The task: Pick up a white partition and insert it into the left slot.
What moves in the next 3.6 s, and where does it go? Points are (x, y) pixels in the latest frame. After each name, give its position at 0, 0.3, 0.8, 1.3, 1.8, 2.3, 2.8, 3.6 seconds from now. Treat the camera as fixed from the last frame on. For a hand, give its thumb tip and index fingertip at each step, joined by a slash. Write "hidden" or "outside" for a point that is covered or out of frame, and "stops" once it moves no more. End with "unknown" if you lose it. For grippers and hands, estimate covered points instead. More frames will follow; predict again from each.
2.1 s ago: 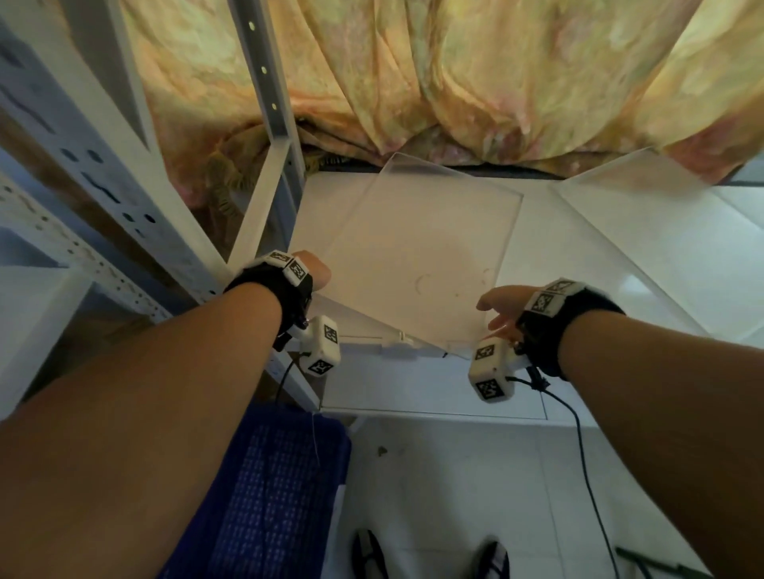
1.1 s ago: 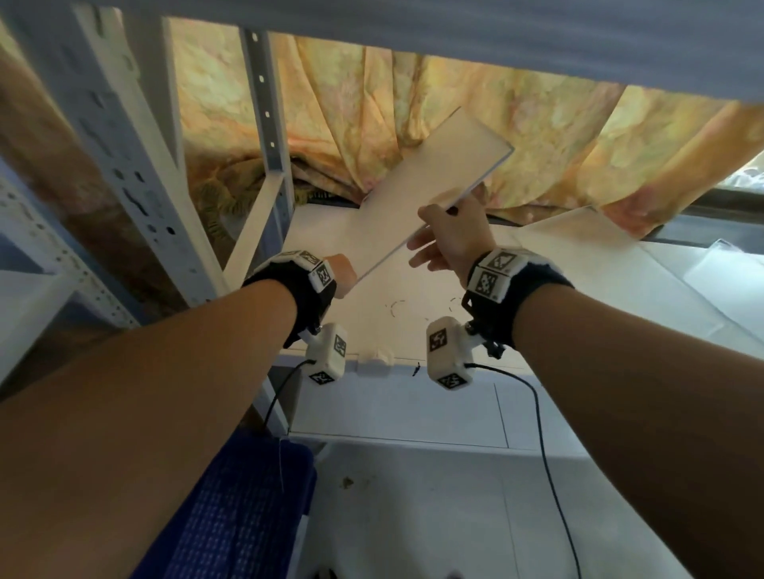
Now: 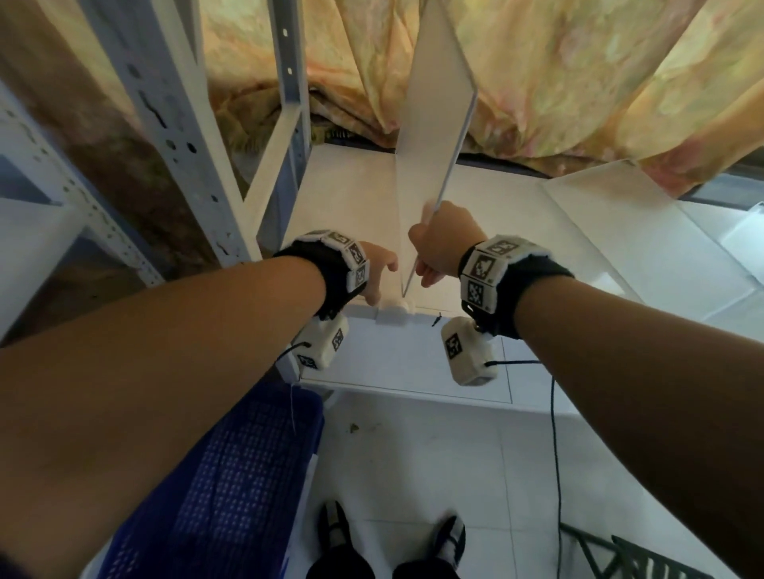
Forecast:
translucent white partition: (430, 137) (427, 142) (429, 149) (425, 147) (438, 153) (433, 158) (439, 161) (433, 163)
left hand: (379, 298)/(390, 261) (385, 299)/(395, 265) (381, 321)/(394, 276) (386, 323)/(392, 275) (385, 316)/(394, 268) (398, 311)/(399, 269) (398, 314)/(398, 272) (397, 308)/(385, 293)
right hand: (422, 231)/(418, 246) (414, 240)/(415, 250) (422, 242)/(417, 252) (416, 236)/(411, 245) (398, 261)/(412, 279) (399, 263)/(408, 285) (400, 269)/(409, 289) (402, 285)/(408, 302)

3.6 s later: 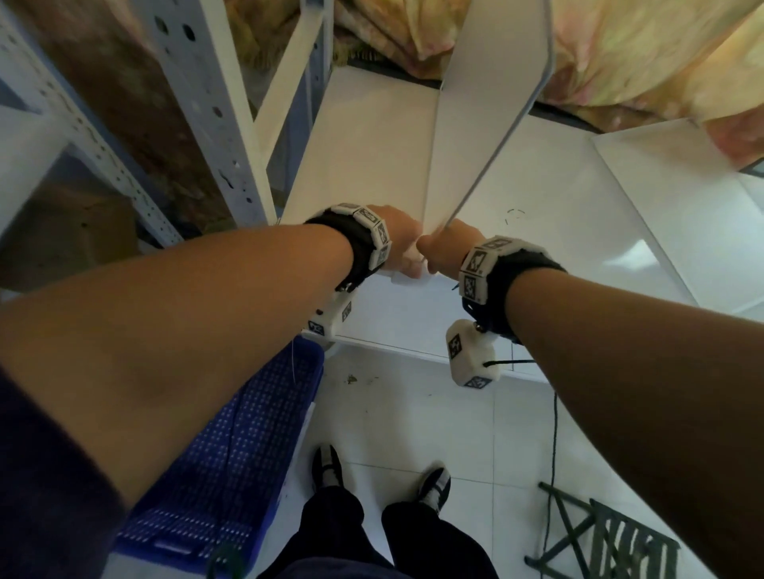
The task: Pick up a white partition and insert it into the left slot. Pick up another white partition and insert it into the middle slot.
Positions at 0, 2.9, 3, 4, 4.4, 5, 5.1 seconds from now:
translucent white partition: (483, 95) (461, 77) stops
translucent white partition: (689, 215) (689, 215) (689, 215) (693, 215) (720, 203) outside outside
right hand: (427, 242)/(431, 262) outside outside unknown

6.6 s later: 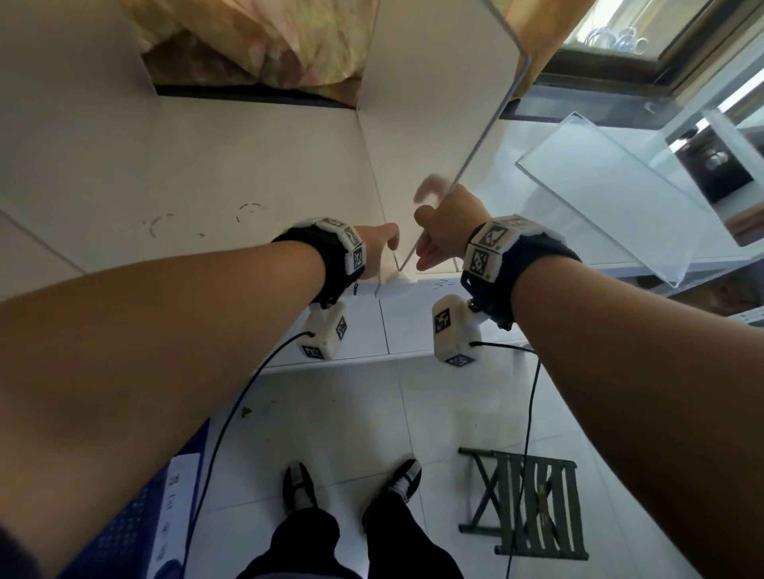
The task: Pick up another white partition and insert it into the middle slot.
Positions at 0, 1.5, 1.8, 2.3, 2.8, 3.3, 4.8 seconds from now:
translucent white partition: (436, 113) (446, 118) (434, 113) (439, 120) (439, 120) (438, 129) (395, 76)
left hand: (366, 262)/(390, 248) (405, 284)/(391, 243) (402, 282)/(390, 242) (401, 281)/(389, 247) (405, 278)/(386, 256) (411, 275)/(389, 250) (480, 261)/(452, 266)
right hand: (421, 215)/(421, 217) (423, 237)/(425, 257) (411, 237)/(417, 249) (415, 248)/(411, 242) (405, 259)/(408, 259) (406, 270)/(405, 272) (633, 227)/(622, 230)

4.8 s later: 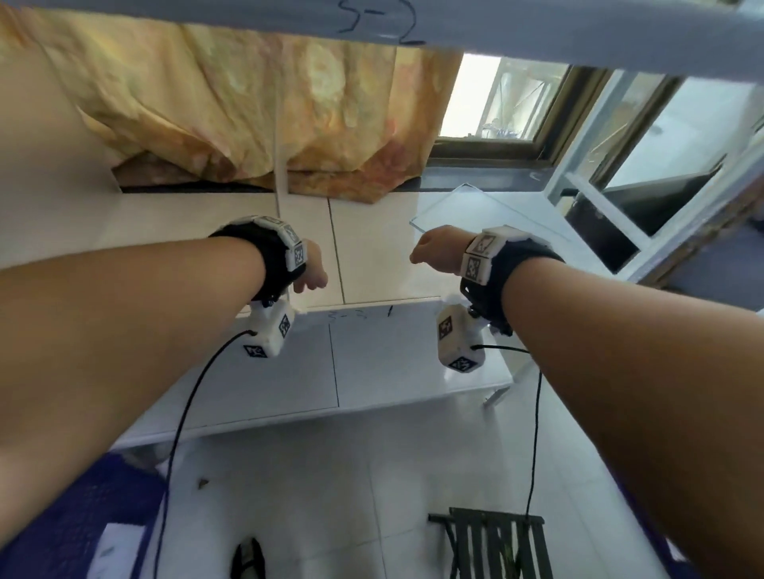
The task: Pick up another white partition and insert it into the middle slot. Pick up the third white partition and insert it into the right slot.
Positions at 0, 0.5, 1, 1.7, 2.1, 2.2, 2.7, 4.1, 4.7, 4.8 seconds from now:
translucent white partition: (489, 218) (489, 218) (489, 218) (489, 218) (510, 234) (508, 235) (514, 231) (481, 173) (480, 180) (480, 182)
right hand: (413, 244)/(424, 250) (481, 260)/(473, 256) (498, 241)/(492, 241) (536, 246)/(535, 245) (567, 269)/(566, 273) (570, 278)/(567, 280) (562, 255)/(563, 266) (477, 251)/(477, 259) stops

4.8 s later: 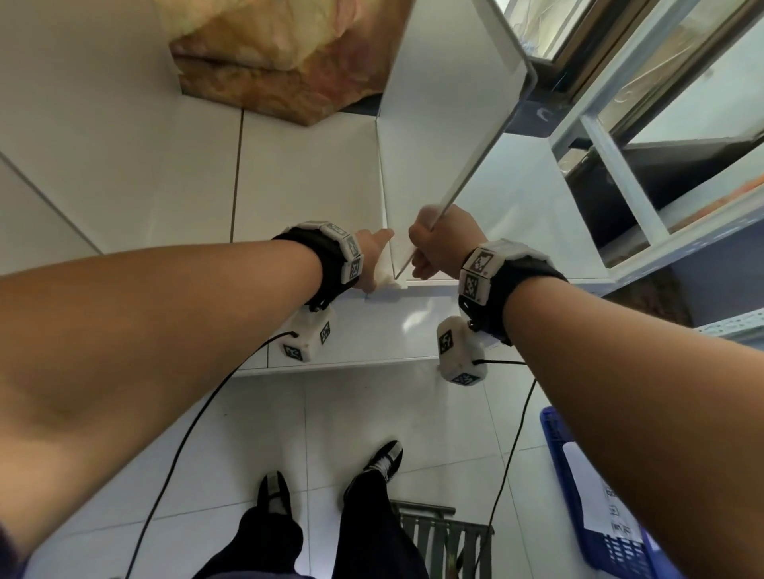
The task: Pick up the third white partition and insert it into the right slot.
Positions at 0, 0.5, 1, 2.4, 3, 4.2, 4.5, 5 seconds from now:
translucent white partition: (446, 117) (439, 117) (429, 119) (423, 137) (420, 127) stops
left hand: (372, 289)/(387, 225) (390, 294)/(381, 246) (395, 291)/(381, 251) (395, 290)/(379, 258) (383, 284)/(367, 264) (327, 253)/(315, 242) (286, 250)/(276, 234) (39, 260)/(33, 228)
right hand: (416, 227)/(416, 243) (407, 243)/(408, 262) (399, 250)/(408, 268) (397, 261)/(400, 272) (408, 283)/(406, 286) (364, 287)/(368, 299) (324, 269)/(328, 273) (203, 255)/(225, 241)

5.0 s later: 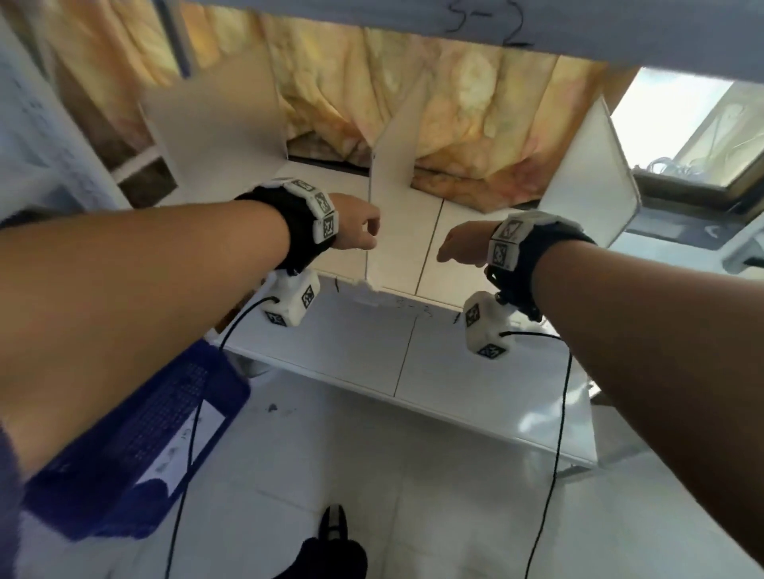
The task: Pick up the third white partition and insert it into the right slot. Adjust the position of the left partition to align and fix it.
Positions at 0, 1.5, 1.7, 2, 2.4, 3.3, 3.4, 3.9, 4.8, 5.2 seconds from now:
translucent white partition: (221, 137) (221, 137) (221, 137) (233, 138) (247, 156) (250, 160) (252, 163) (278, 168) (289, 162) (284, 169)
small white slot clip: hidden (200, 245) (200, 245) (204, 243) (207, 247) (213, 250) (216, 252) (235, 257) stops
left hand: (377, 240)/(372, 229) (171, 217)/(174, 217) (178, 236)/(182, 226) (198, 250)/(208, 228) (207, 245)/(215, 223) (207, 240)/(220, 223) (209, 240)/(223, 222) (228, 245)/(244, 218) (228, 244)/(245, 224) (232, 243)/(247, 231)
right hand: (438, 256)/(444, 256) (206, 218)/(223, 221) (205, 225)/(222, 230) (186, 212)/(208, 226) (201, 226)/(204, 234) (221, 244)/(225, 247) (226, 243)/(231, 247) (242, 249)/(261, 250) stops

